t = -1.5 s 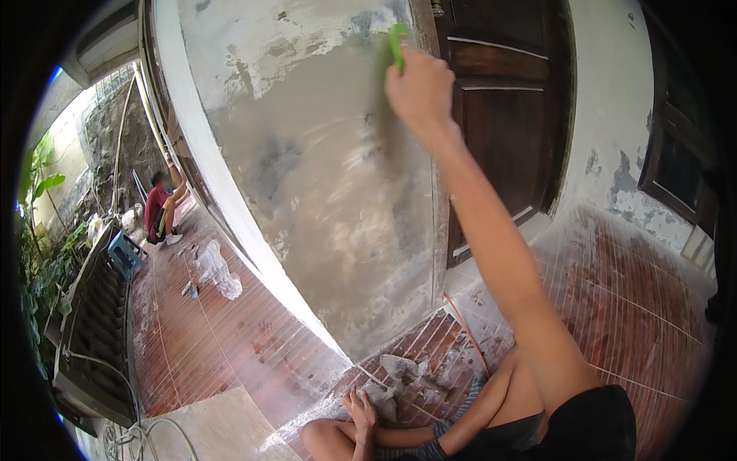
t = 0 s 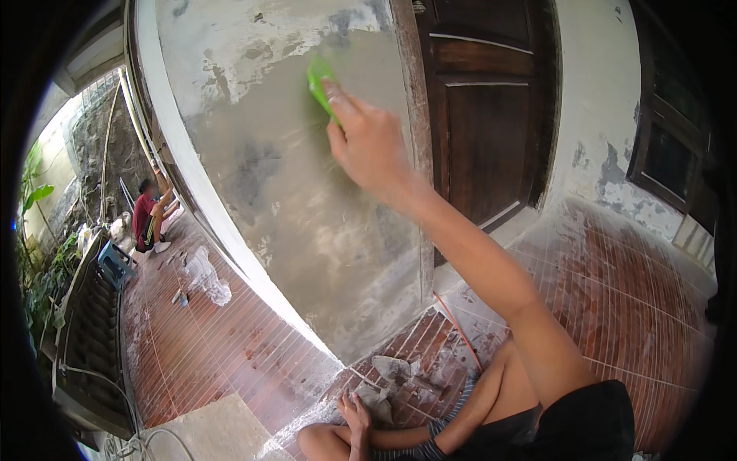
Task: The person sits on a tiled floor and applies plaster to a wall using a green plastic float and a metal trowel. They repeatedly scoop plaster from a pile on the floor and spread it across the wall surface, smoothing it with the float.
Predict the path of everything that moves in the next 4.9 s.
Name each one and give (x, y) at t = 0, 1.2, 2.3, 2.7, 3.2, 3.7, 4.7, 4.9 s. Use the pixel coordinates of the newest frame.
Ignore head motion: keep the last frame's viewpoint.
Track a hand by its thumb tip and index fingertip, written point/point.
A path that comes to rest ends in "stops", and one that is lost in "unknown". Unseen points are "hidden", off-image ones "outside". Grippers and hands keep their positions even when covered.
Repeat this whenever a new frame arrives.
green plastic float: (321, 84) (398, 61) (395, 82) (410, 75) (404, 76) (407, 85) (371, 78) (302, 137)
right hand: (336, 120)/(330, 89) (409, 75)/(403, 65) (410, 99)/(411, 96) (421, 90)/(420, 75) (408, 95)/(404, 73) (410, 107)/(408, 76) (367, 117)/(363, 81) (304, 177)/(286, 149)

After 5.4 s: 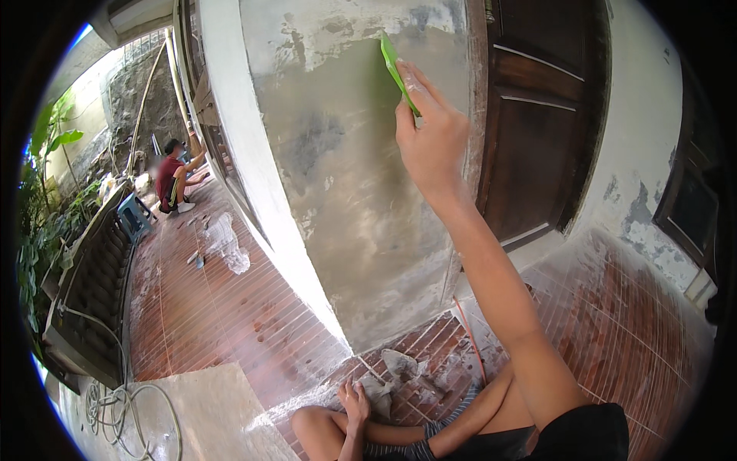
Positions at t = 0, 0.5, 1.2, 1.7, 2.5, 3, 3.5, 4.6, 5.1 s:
green plastic float: (395, 69) (299, 135) (314, 92) (309, 84) (309, 123) (489, 105) (239, 182) (339, 275) (373, 316)
left hand: (359, 385)/(351, 378) (358, 385)/(350, 378) (356, 386)/(349, 379) (358, 385)/(350, 378) (358, 386)/(350, 379) (359, 385)/(351, 378) (357, 386)/(349, 379) (364, 379)/(353, 368) (384, 340)/(379, 330)
right hand: (397, 110)/(389, 72) (342, 174)/(336, 166) (339, 128)/(332, 109) (304, 123)/(294, 88) (300, 169)/(290, 132) (484, 122)/(495, 99) (272, 226)/(257, 190) (359, 281)/(360, 263) (394, 333)/(389, 321)

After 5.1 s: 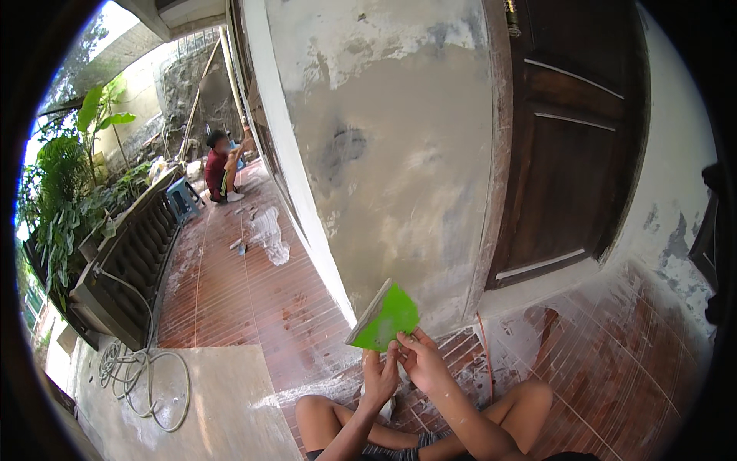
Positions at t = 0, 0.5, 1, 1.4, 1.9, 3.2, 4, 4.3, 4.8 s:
green plastic float: (386, 317) (294, 224) outside (366, 17) outside (309, 1) (307, 66) outside outside
left hand: (392, 341)/(390, 331) (289, 229)/(274, 205) outside (364, 48)/(367, 11) outside outside (291, 85)/(295, 59) outside outside
right hand: (402, 336)/(400, 324) (422, 376)/(417, 375) (412, 378)/(411, 374) (404, 400)/(402, 393) (412, 402)/(410, 392) (414, 401)/(411, 390) (407, 407)/(403, 396) (414, 399)/(412, 388) (419, 395)/(417, 384)

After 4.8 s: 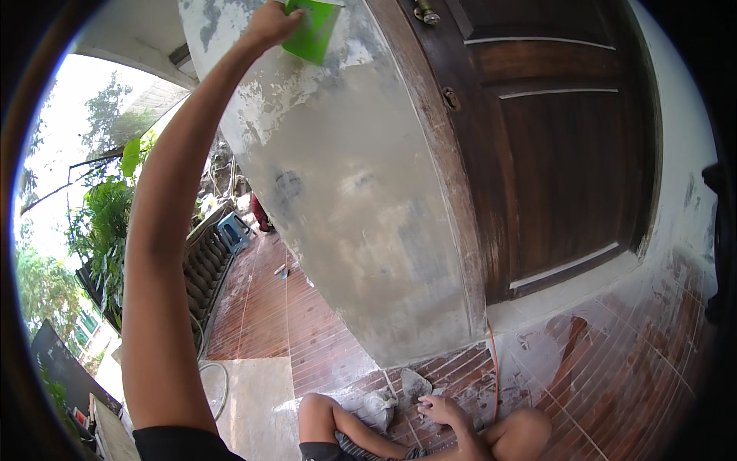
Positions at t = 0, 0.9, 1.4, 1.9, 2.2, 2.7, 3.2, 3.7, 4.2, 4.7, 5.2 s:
green plastic float: (311, 29) (272, 44) (280, 42) (268, 21) (276, 24) (284, 126) (331, 354) (262, 160) (361, 310) (365, 373) (357, 387)
left hand: (300, 13)/(285, 19) (274, 60)/(285, 47) (277, 22)/(273, 22) outside (298, 26)/(302, 23) (277, 127)/(272, 130) (320, 345)/(324, 348) (275, 170)/(279, 137) (367, 326)/(379, 309) (355, 372)/(350, 363) (399, 424)/(392, 393)
right hand: (418, 409)/(421, 399) (415, 406)/(418, 395) (416, 409)/(419, 397) (419, 407)/(422, 396) (413, 408)/(415, 397) (427, 414)/(430, 402) (430, 413)/(433, 406) (436, 414)/(437, 406) (431, 415)/(433, 406) (433, 408)/(437, 402) (435, 420)/(449, 403)

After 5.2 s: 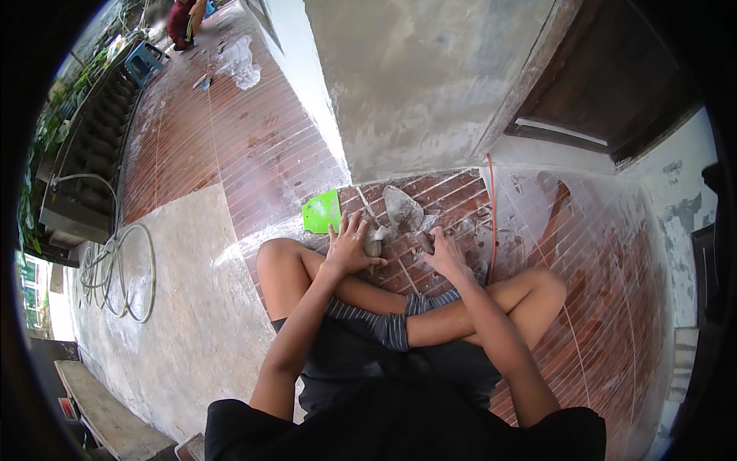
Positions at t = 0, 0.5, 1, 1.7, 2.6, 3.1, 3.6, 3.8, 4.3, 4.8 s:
metal trowel: (407, 212) (419, 231) (416, 213) (408, 225) (405, 226) (431, 198) hidden hidden hidden hidden
left hand: (380, 261)/(370, 219) (379, 240)/(374, 220) (384, 238)/(381, 222) (387, 232)/(379, 221) (382, 229)/(377, 223) (382, 229)/(379, 211) (386, 224)/(381, 214) stops
right hand: (420, 255)/(435, 236) (423, 255)/(419, 252) (432, 251)/(421, 248) (428, 257)/(423, 259) (426, 257)/(419, 262) (452, 243)/(431, 243) unknown

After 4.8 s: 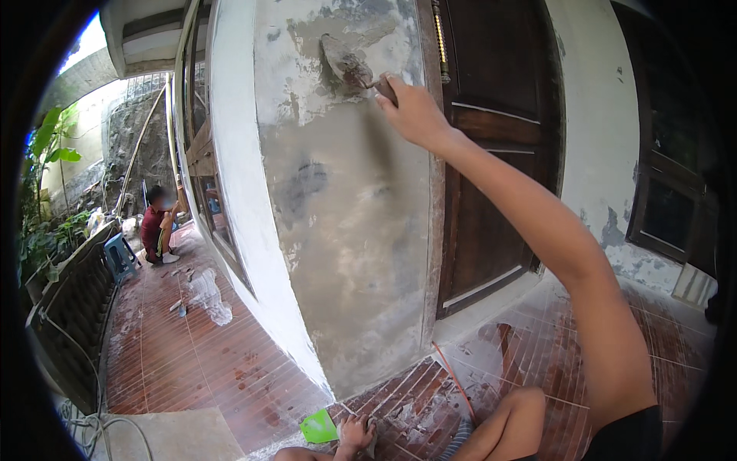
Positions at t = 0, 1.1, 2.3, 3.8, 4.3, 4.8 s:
metal trowel: (349, 67) (357, 40) (341, 41) (337, 30) (331, 29) (340, 56)
right hand: (383, 97)/(387, 81) (380, 63)/(388, 46) (359, 64)/(365, 48) (349, 42)/(357, 34) (336, 47)/(345, 36) (362, 79)/(370, 67)

